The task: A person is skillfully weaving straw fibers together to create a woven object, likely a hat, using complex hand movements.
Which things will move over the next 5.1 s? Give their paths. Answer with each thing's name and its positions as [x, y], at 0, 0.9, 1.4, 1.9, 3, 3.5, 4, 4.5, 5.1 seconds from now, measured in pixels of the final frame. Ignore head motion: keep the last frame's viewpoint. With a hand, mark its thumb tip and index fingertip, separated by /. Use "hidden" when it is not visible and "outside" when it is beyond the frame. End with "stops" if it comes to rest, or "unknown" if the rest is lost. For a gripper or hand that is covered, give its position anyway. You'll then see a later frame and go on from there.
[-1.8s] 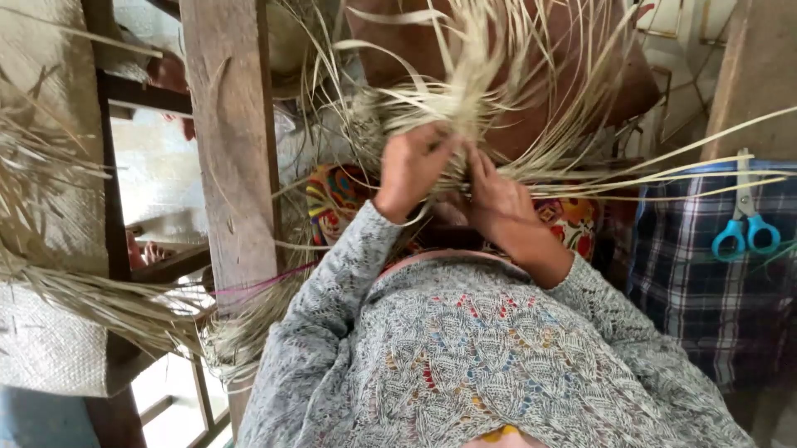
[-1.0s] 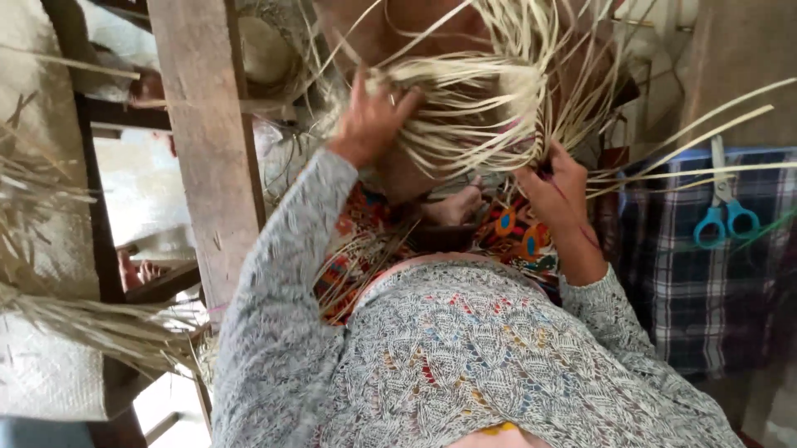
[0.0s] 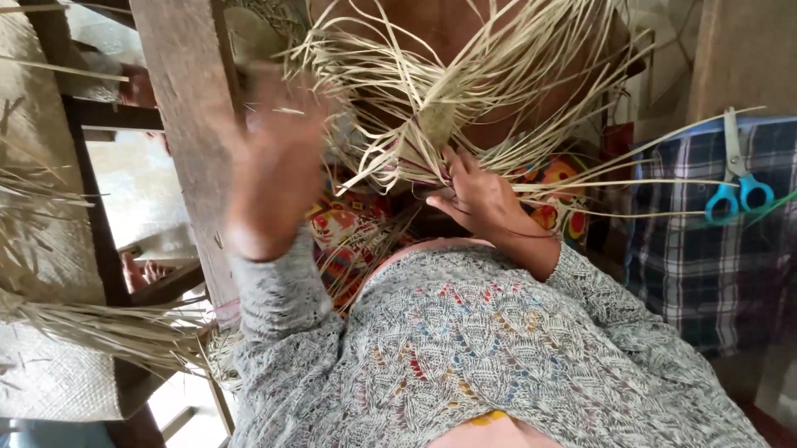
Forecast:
partly woven straw piece with loose strands: [436, 127] [442, 135] [422, 132] [420, 114] [412, 120] [423, 123] [432, 122] [425, 105] [388, 156]
left hand: [281, 130]/[328, 84] [437, 141]/[434, 149] [421, 129]/[419, 121] unknown
right hand: [429, 198]/[443, 141] [438, 154]/[436, 146] [413, 143]/[425, 157] [410, 119]/[410, 130] [411, 133]/[410, 136] [446, 111]/[439, 95] [412, 196]/[439, 177] [435, 141]/[448, 132] [408, 205]/[387, 199]

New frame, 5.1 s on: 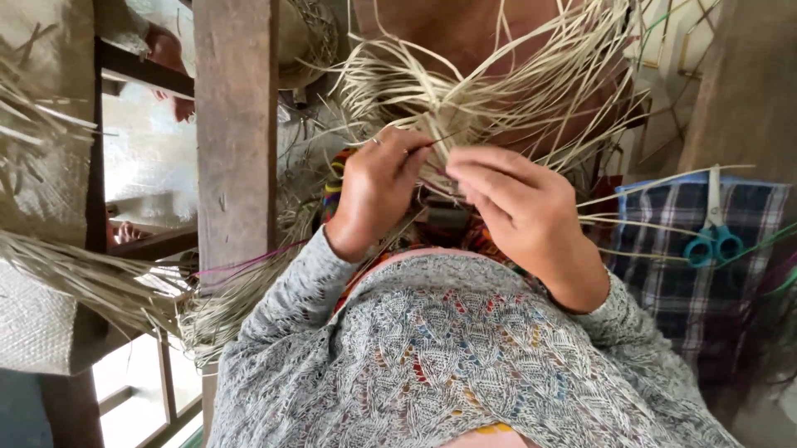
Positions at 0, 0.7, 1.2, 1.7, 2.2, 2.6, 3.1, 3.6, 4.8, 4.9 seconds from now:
partly woven straw piece with loose strands: [448, 132] [437, 138] [457, 124] [457, 124] [457, 124] [457, 124] [459, 130] [463, 125] [457, 119] [456, 116]
left hand: [433, 151]/[435, 140] [373, 180]/[377, 190] [345, 157]/[341, 144] [376, 124]/[400, 122] [318, 67]/[336, 65] [300, 60]/[272, 42] [463, 214]/[474, 203] [403, 166]/[411, 163] [399, 85]/[419, 64] [408, 88]/[421, 75]
right hand: [458, 182]/[442, 171] [485, 145]/[459, 122] [517, 132]/[516, 130] [423, 263]/[429, 265] [442, 301]/[420, 289] [493, 249]/[467, 235] [474, 210]/[468, 202] [605, 127]/[601, 104] [480, 94]/[475, 92] [480, 101]/[474, 99]

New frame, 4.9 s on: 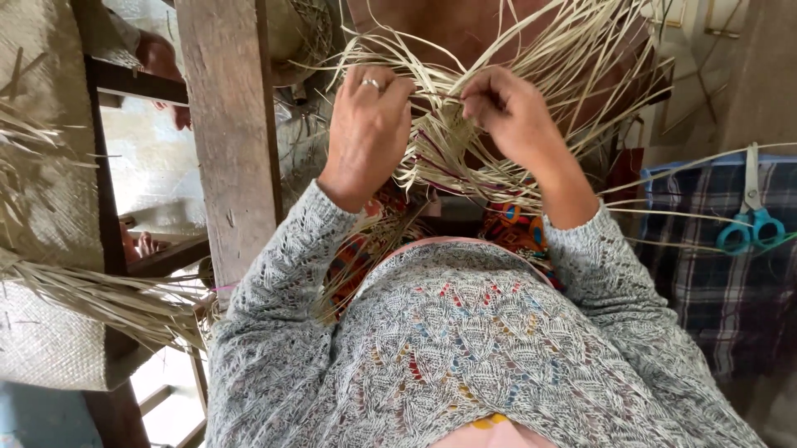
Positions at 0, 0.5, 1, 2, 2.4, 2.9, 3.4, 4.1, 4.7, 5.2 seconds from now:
partly woven straw piece with loose strands: [448, 124] [446, 123] [451, 128] [445, 137] [438, 142] [436, 134] [431, 129] [436, 141] stops
left hand: [395, 100]/[407, 87] [410, 132]/[421, 129] [430, 129]/[431, 123] [416, 136]/[419, 146] [410, 157]/[394, 129] [381, 120]/[383, 135] [419, 156]/[436, 180] [319, 113]/[334, 91] [291, 103]/[295, 82] [370, 131]/[324, 100]
right hand: [472, 108]/[466, 107] [461, 151]/[460, 149] [449, 158]/[449, 154] [479, 42]/[462, 70] [429, 131]/[428, 117] [432, 123]/[430, 113] [446, 186]/[428, 173] [417, 314]/[430, 316] [441, 311]/[406, 287] [450, 231]/[433, 220]

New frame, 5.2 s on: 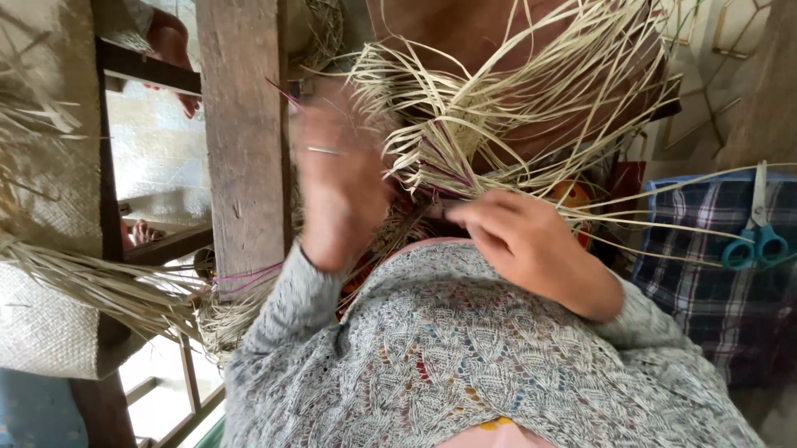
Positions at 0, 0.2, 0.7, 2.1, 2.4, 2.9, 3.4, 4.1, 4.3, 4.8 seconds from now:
left hand: [386, 126]/[345, 91] [446, 193]/[449, 182] [434, 124]/[428, 120] [427, 121]/[433, 129] [431, 114]/[425, 114] [422, 151]/[421, 156] [416, 220]/[411, 200] [410, 159]/[441, 150] [329, 103]/[351, 94] [317, 78]/[270, 48]
right hand: [465, 229]/[450, 218] [454, 195]/[447, 187] [447, 124]/[445, 118] [474, 18]/[474, 36] [461, 107]/[466, 70] [450, 157]/[451, 152] [464, 156]/[468, 159] [425, 226]/[432, 234] [416, 281]/[420, 274] [443, 254]/[437, 254]

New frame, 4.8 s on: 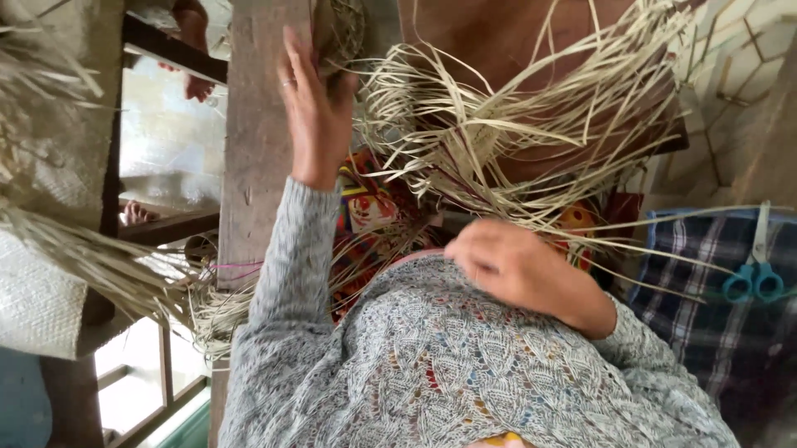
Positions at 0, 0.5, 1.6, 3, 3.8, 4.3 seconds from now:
left hand: [347, 76]/[309, 40] [476, 196]/[470, 189] [453, 127]/[446, 118] [452, 140]/[459, 141] [468, 145]/[469, 150] [462, 137]/[468, 136]
right hand: [458, 262]/[451, 262] [478, 199]/[475, 194] [475, 135]/[473, 126] [461, 135]/[463, 128] [478, 127]/[476, 119] [494, 164]/[493, 160]

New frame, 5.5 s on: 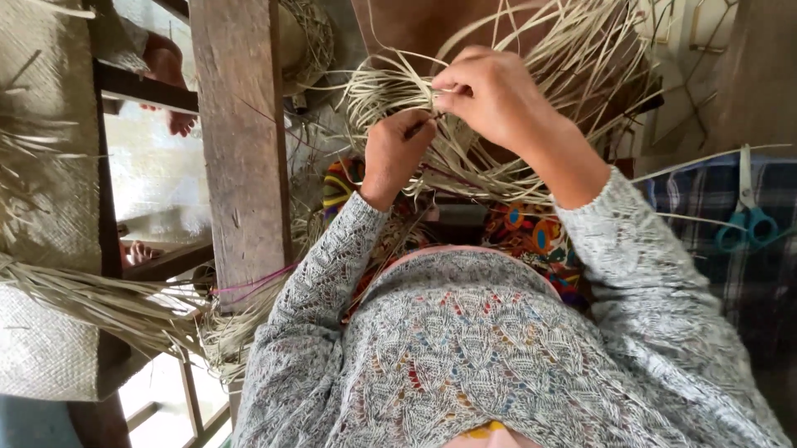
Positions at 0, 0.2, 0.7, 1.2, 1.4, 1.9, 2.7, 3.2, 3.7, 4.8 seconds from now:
partly woven straw piece with loose strands: [451, 129] [448, 137] [447, 139] [453, 143] [447, 145] [461, 141] [454, 142] [448, 140] [445, 138] [440, 141]
left hand: [430, 127]/[415, 149] [431, 128]/[438, 129] [432, 125]/[441, 120] [431, 124]/[438, 117] [435, 129]/[442, 123] [435, 127]/[433, 143] [438, 138]/[436, 137] [438, 127]/[440, 119] [427, 127]/[428, 124] [424, 137]/[422, 131]
right hand: [438, 102]/[435, 92] [438, 111]/[440, 108] [445, 145]/[445, 146] [461, 136]/[458, 130] [451, 149]/[448, 145] [477, 110]/[484, 116] [443, 114]/[454, 118] [446, 148]/[459, 146] [449, 146]/[445, 148] [505, 143]/[498, 146]

